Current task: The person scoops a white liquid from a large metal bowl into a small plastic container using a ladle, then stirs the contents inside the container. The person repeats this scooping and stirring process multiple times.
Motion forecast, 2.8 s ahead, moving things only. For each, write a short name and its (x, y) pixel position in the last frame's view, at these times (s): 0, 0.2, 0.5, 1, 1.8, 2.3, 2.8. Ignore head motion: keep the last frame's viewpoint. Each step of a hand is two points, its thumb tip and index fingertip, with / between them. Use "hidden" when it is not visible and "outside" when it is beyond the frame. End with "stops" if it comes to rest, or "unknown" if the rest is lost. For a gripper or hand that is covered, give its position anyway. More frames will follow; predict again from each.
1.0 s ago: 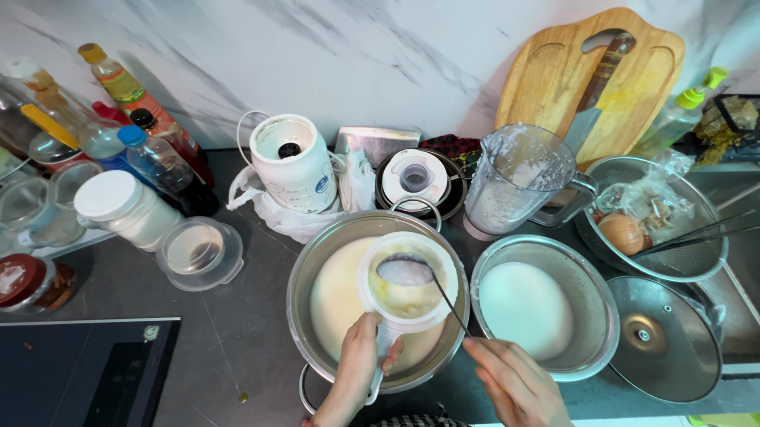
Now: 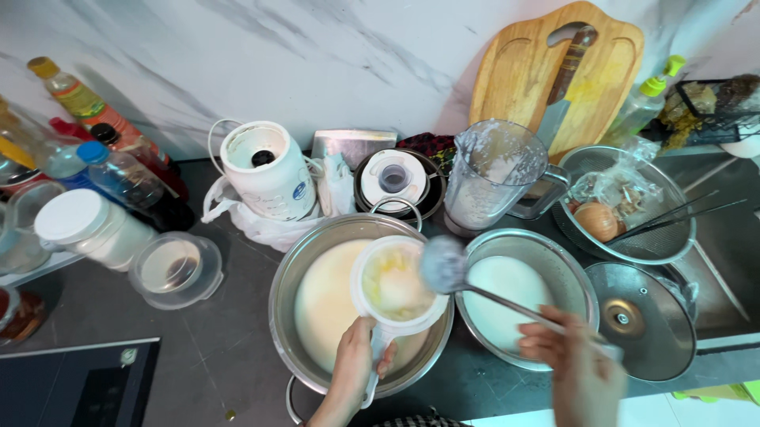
metal ladle: (469, 286) (553, 302) (533, 282) (541, 295) (511, 316) (533, 311) (539, 293)
right hand: (572, 318)/(542, 312) (619, 328)/(593, 323) (555, 315)/(544, 305) (567, 334)/(557, 322) (566, 337)/(545, 333) (622, 316)/(588, 321) (646, 290)/(602, 301)

